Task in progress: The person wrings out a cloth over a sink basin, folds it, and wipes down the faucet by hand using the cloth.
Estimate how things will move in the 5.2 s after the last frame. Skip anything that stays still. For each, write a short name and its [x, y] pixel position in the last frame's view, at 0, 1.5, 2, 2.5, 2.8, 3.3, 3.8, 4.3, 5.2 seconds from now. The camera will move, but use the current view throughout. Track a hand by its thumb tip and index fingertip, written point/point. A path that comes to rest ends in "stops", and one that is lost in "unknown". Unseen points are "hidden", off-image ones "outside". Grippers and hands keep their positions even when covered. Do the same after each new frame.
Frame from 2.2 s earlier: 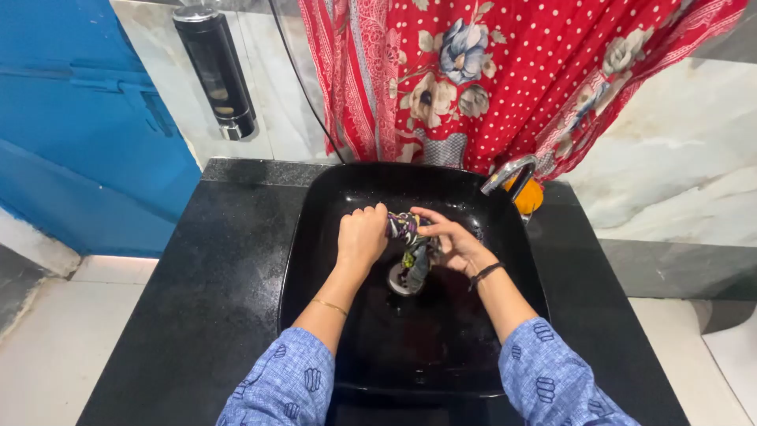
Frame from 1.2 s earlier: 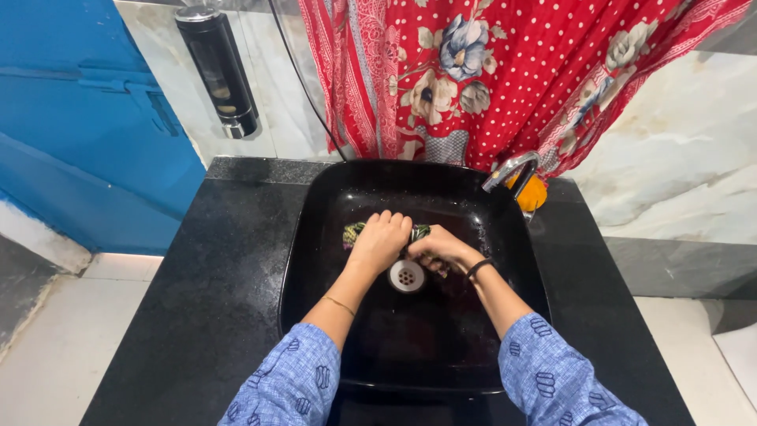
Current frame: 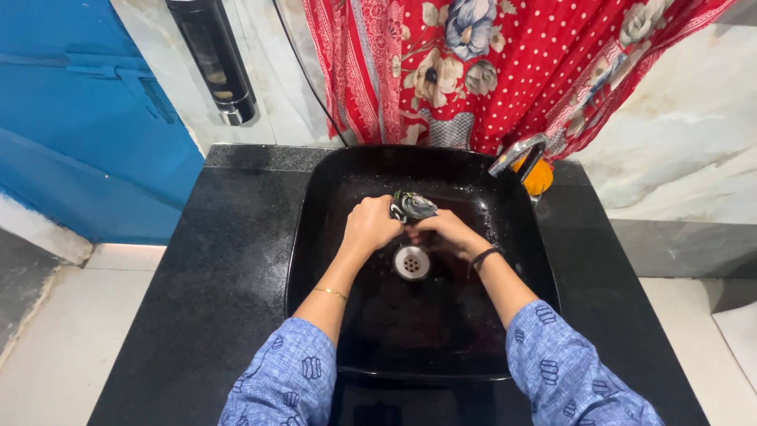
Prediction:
dark multicolored patterned cloth: [410, 208] [432, 243] [436, 235] [422, 222] [421, 226] [414, 225] [418, 197] [409, 211] [424, 209]
left hand: [397, 223]/[391, 212] [438, 266]/[434, 266] [436, 258]/[429, 252] [407, 216]/[411, 205] [404, 234]/[409, 224] [412, 235]/[407, 223] [388, 187]/[395, 163] [384, 215]/[382, 207] [427, 239]/[420, 240]
right hand: [414, 227]/[409, 227] [443, 180]/[451, 212] [453, 177]/[453, 204] [415, 233]/[404, 220] [412, 250]/[418, 243] [412, 237]/[420, 225] [433, 213]/[440, 221] [418, 230]/[421, 213] [433, 212]/[435, 193]

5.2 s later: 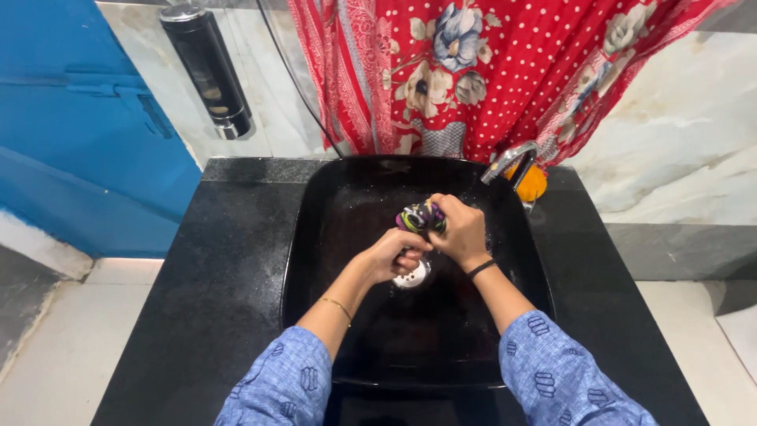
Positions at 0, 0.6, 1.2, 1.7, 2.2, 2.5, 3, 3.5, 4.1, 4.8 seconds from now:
dark multicolored patterned cloth: [420, 218] [414, 210] [408, 205] [400, 225] [399, 224] [396, 238] [415, 221] [423, 223] [448, 188] [404, 203]
left hand: [424, 247]/[417, 248] [399, 233]/[391, 235] [389, 219]/[383, 217] [371, 228]/[370, 221] [383, 239]/[383, 234] [391, 270]/[384, 269] [423, 256]/[413, 255] [445, 254]/[437, 256] [408, 224]/[403, 209] [386, 193]/[386, 179]
right hand: [429, 220]/[431, 201] [450, 180]/[417, 204] [431, 185]/[394, 223] [405, 244]/[402, 240] [413, 236]/[409, 215] [416, 244]/[390, 209] [427, 219]/[422, 198] [428, 208]/[429, 199] [435, 187]/[436, 203] [404, 206]/[389, 240]

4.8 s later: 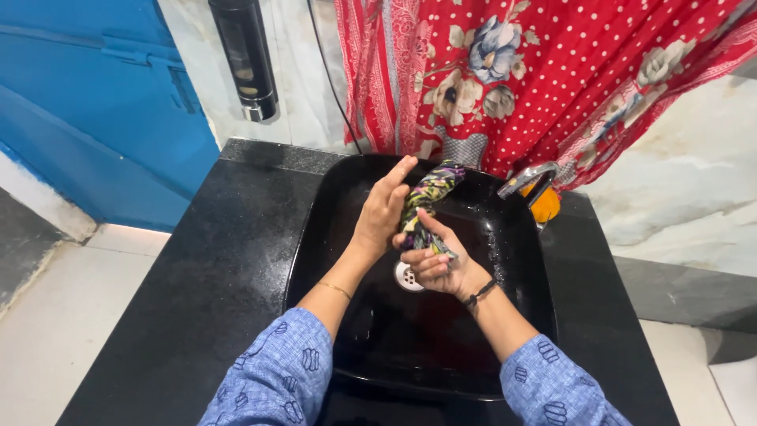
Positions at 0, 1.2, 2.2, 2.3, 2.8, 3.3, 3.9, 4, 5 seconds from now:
dark multicolored patterned cloth: [425, 206] [429, 253] [430, 255] [429, 254] [415, 244] [420, 242] [415, 201] [417, 212] [414, 213]
left hand: [409, 193]/[411, 180] [432, 238]/[434, 229] [415, 247]/[419, 237] [415, 251]/[415, 238] [412, 266]/[409, 253] [414, 266]/[409, 262] [384, 191]/[399, 182] [379, 182]/[387, 176] [382, 186]/[381, 175]
right hand: [423, 209]/[405, 239] [433, 271]/[436, 272] [433, 277]/[432, 271] [432, 275]/[429, 264] [420, 266]/[424, 238] [421, 257]/[431, 235] [419, 229]/[429, 195] [422, 223]/[422, 196] [433, 223]/[427, 208]

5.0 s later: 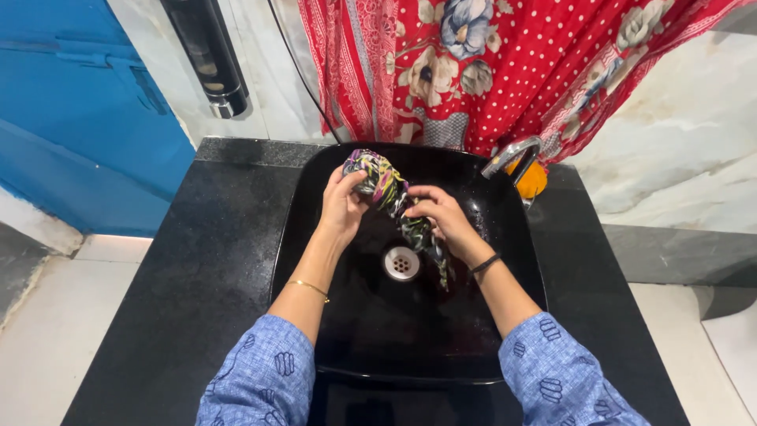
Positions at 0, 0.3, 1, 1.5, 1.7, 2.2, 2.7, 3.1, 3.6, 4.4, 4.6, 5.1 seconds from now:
dark multicolored patterned cloth: [396, 201] [393, 216] [422, 219] [426, 201] [422, 195] [421, 193] [411, 195] [429, 198] [403, 197] [373, 216] [404, 224] [406, 233]
left hand: [360, 176]/[358, 164] [374, 180]/[367, 159] [387, 186]/[391, 186] [387, 173]/[395, 175] [382, 175]/[395, 174] [379, 185]/[384, 160] [350, 171]/[354, 154] [344, 177]/[338, 164] [326, 160]/[366, 156] [328, 164]/[366, 159] [356, 170]/[386, 173] [379, 207]/[390, 190]
right hand: [416, 209]/[410, 194] [416, 204]/[402, 206] [426, 188]/[409, 201] [464, 161]/[428, 166] [468, 160]/[429, 164] [477, 158]/[443, 155] [454, 192]/[474, 145] [513, 168]/[515, 159] [471, 190]/[451, 175] [412, 220]/[394, 219] [473, 165]/[464, 163] [476, 173]/[478, 176]

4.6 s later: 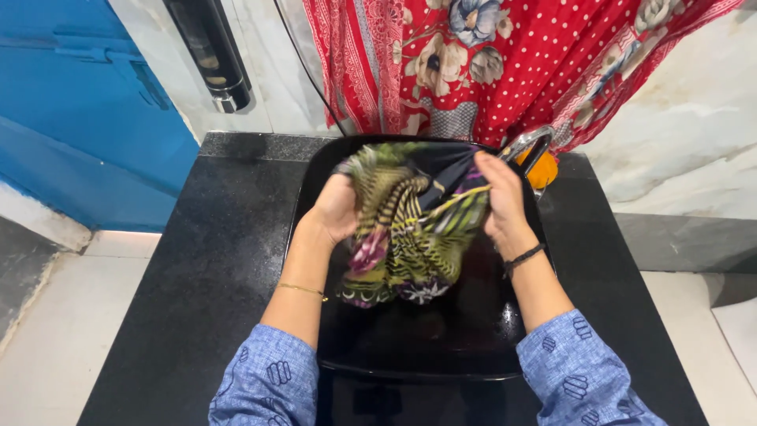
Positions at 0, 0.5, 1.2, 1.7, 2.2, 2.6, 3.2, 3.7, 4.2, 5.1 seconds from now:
dark multicolored patterned cloth: [412, 219] [414, 228] [415, 247] [410, 235] [410, 226] [421, 226] [442, 239] [450, 211] [448, 224] [400, 210]
left hand: [363, 164]/[393, 167] [386, 201]/[398, 184] [410, 197]/[414, 192] [390, 174]/[385, 172] [355, 157]/[349, 153] [389, 188]/[367, 193] [375, 246]/[375, 240] [385, 219]/[385, 216] [371, 229]/[383, 215] [369, 166]/[363, 155]
right hand: [482, 158]/[473, 155] [485, 166]/[488, 169] [438, 181]/[446, 184] [440, 203]/[442, 189] [472, 194]/[472, 186] [534, 145]/[530, 143] [556, 149]/[556, 145] [554, 153]/[550, 151] [543, 152]/[537, 155] [425, 193]/[418, 194]

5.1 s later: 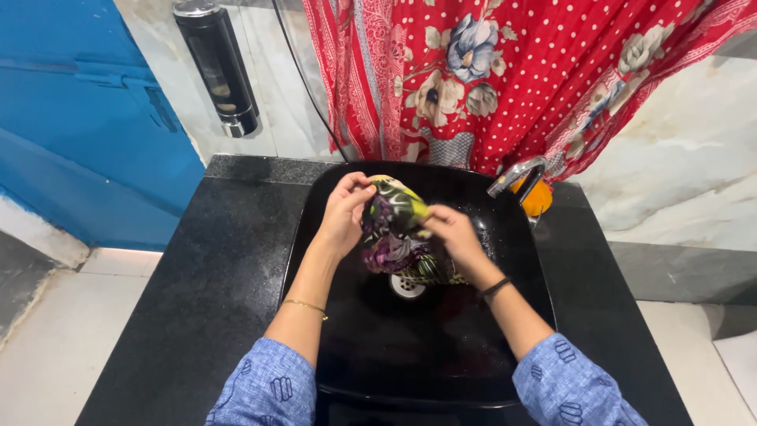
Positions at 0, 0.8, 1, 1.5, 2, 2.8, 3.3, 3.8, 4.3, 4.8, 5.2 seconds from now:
dark multicolored patterned cloth: [400, 231] [416, 237] [420, 240] [417, 246] [421, 253] [423, 249] [419, 253] [435, 237] [455, 196] [446, 192] [435, 205]
left hand: [372, 188]/[365, 178] [395, 200]/[399, 205] [408, 218]/[401, 214] [397, 214]/[397, 220] [405, 228]/[409, 232] [409, 225]/[407, 213] [401, 241]/[413, 207] [407, 233]/[417, 202] [377, 171]/[375, 175] [384, 158]/[379, 147] [361, 175]/[365, 179]
right hand: [425, 215]/[418, 216] [440, 217]/[432, 195] [452, 201]/[441, 196] [449, 202]/[450, 200] [448, 217]/[424, 219] [440, 211]/[429, 203] [428, 220]/[422, 214] [450, 189]/[447, 184] [522, 154]/[516, 114] [509, 131]/[521, 119] [514, 151]/[509, 138]

